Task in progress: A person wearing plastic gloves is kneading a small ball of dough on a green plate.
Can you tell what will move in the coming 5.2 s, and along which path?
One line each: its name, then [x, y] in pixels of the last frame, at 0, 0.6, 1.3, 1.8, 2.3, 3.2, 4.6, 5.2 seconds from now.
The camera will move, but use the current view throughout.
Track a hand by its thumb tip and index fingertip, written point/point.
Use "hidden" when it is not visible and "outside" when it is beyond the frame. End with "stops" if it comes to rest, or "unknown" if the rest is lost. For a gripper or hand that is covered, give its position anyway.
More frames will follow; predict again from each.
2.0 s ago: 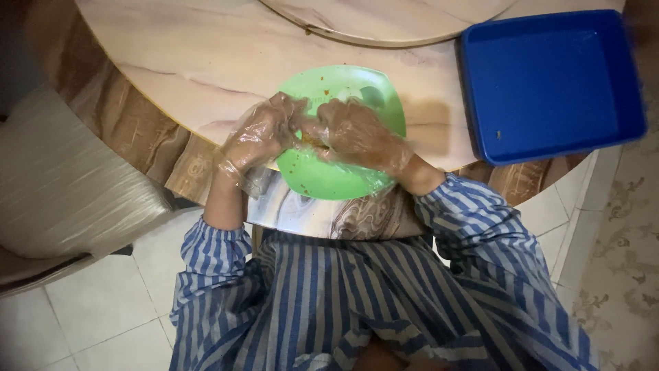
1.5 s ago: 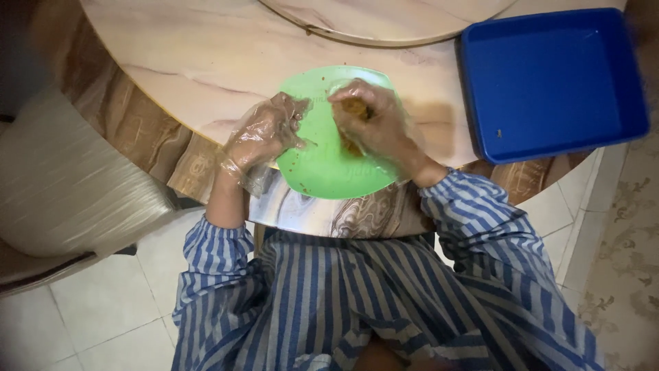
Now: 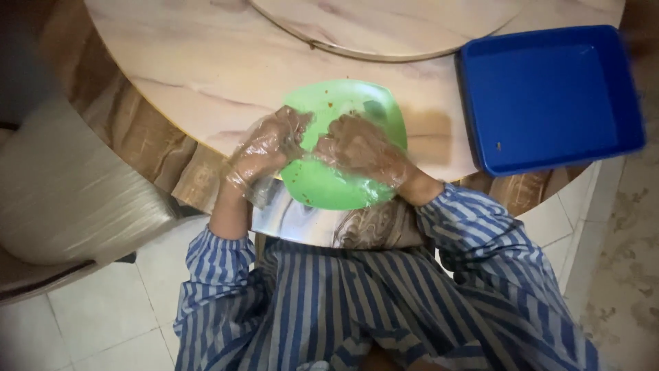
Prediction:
yellow-brown dough: [338, 150] [354, 147] [346, 148] [342, 148] [347, 145] [343, 152] [331, 153] [337, 157]
left hand: [307, 149]/[302, 135] [399, 194]/[394, 177] [362, 192]/[366, 178] [265, 123]/[277, 134] [261, 139]/[282, 125] [317, 164]/[315, 134] [294, 182]/[312, 130] [304, 130]/[299, 122]
right hand: [308, 160]/[311, 132] [385, 90]/[394, 63] [325, 180]/[316, 154] [326, 166]/[333, 146] [330, 155]/[333, 140] [351, 160]/[327, 130] [315, 153]/[324, 137] [321, 190]/[323, 144]

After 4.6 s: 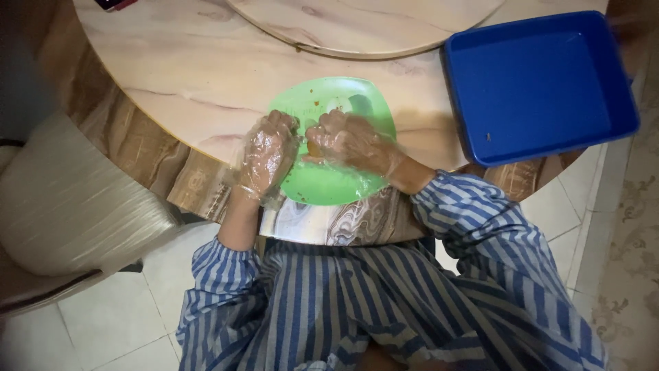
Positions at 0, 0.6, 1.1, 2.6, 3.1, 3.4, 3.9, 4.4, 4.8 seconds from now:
yellow-brown dough: [319, 149] [322, 151] hidden [318, 153] [329, 131] [329, 143] [328, 156] [330, 136] [317, 149]
left hand: [281, 178]/[297, 126] [294, 129]/[288, 122] [300, 130]/[294, 117] [301, 158]/[306, 128] [304, 163]/[307, 128] stops
right hand: [304, 151]/[313, 135] [309, 185]/[310, 140] [298, 164]/[311, 147] [343, 111]/[342, 118] [317, 153]/[312, 125] [342, 134]/[337, 120] [324, 163]/[337, 154] [318, 157]/[325, 143] [303, 162]/[299, 132]

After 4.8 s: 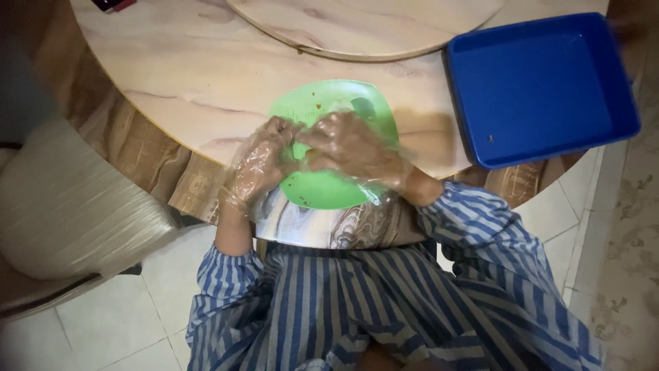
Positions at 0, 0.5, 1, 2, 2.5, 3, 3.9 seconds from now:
yellow-brown dough: [319, 156] [342, 153] [339, 154] [340, 151] [341, 154] [340, 142] [332, 150]
left hand: [310, 167]/[308, 137] [339, 171]/[335, 138] [337, 167]/[330, 148] [336, 167]/[333, 144] [327, 173]/[331, 131] [325, 159]/[328, 127] [329, 165]/[327, 142]
right hand: [305, 169]/[301, 138] [343, 163]/[340, 140] [348, 164]/[359, 153] [346, 163]/[366, 154] [350, 177]/[359, 142] [349, 160]/[339, 139] [329, 170]/[335, 148]

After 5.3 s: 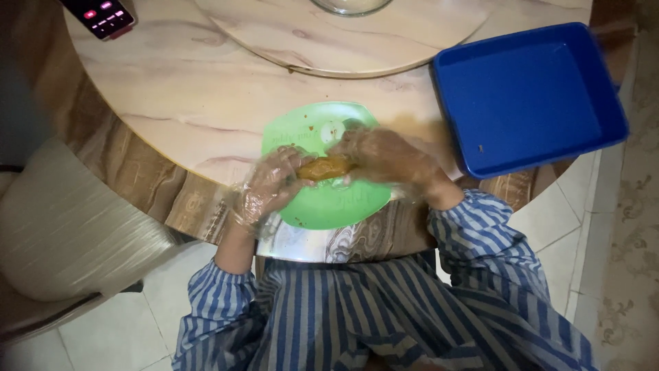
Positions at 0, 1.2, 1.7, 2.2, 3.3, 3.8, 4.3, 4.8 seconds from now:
yellow-brown dough: [325, 168] [327, 151] [310, 174] [308, 166] [318, 163] [327, 171] [318, 176] [317, 163]
left hand: [316, 186]/[311, 156] [294, 166]/[284, 127] [277, 148]/[259, 125] [274, 137]/[255, 126] [286, 144]/[277, 121] [298, 140]/[283, 117] [297, 133]/[284, 132] [311, 123]/[298, 120]
right hand: [339, 179]/[332, 156] [325, 158]/[327, 115] [313, 188]/[317, 167] [308, 171]/[313, 164] [306, 177]/[309, 159] [337, 159]/[336, 152] [314, 189]/[323, 174] [307, 173]/[307, 154]

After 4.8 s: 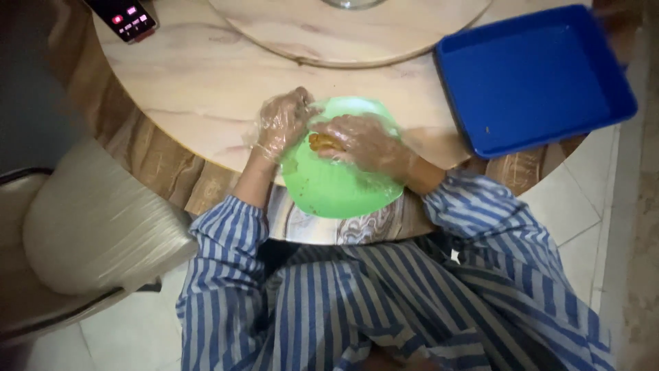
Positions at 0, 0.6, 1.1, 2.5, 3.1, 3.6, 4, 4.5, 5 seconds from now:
yellow-brown dough: [325, 142] [333, 155] [331, 138] [324, 157] [327, 146] [322, 157] [312, 165] [317, 164] [349, 147]
left hand: [319, 107]/[307, 104] [316, 105]/[307, 103] [312, 102]/[305, 109] [309, 103]/[301, 106] [312, 104]/[302, 111] [313, 104]/[303, 111] [313, 103]/[302, 109] [313, 107]/[302, 110] [333, 144]/[335, 121]
right hand: [315, 152]/[315, 134] [332, 182]/[305, 131] [326, 150]/[311, 121] [324, 174]/[313, 137] [322, 153]/[304, 126] [327, 166]/[319, 141] [312, 178]/[314, 157] [315, 173]/[309, 141] [388, 75]/[358, 81]

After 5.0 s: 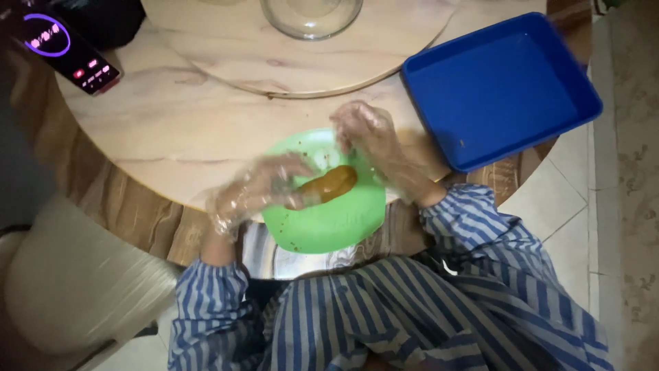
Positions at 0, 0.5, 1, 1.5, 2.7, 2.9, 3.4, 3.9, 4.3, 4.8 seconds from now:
yellow-brown dough: [328, 184] [320, 180] [318, 178] [321, 170] [320, 182] [311, 186] [306, 187] [316, 184] stops
left hand: [312, 184]/[312, 159] [303, 194]/[320, 168] [315, 191]/[325, 155] [309, 179]/[308, 173] [306, 193]/[306, 179] [303, 199]/[300, 187] [300, 206]/[301, 183] [320, 202]/[310, 183] [322, 198]/[316, 183] [319, 192]/[316, 182]
right hand: [357, 115]/[329, 119] [344, 186]/[342, 171] [327, 195]/[291, 158] [330, 184]/[318, 165] [338, 185]/[326, 170] [324, 211]/[294, 173] [320, 200]/[317, 178] [317, 201]/[322, 183] [315, 180]/[330, 177] [321, 185]/[329, 181]

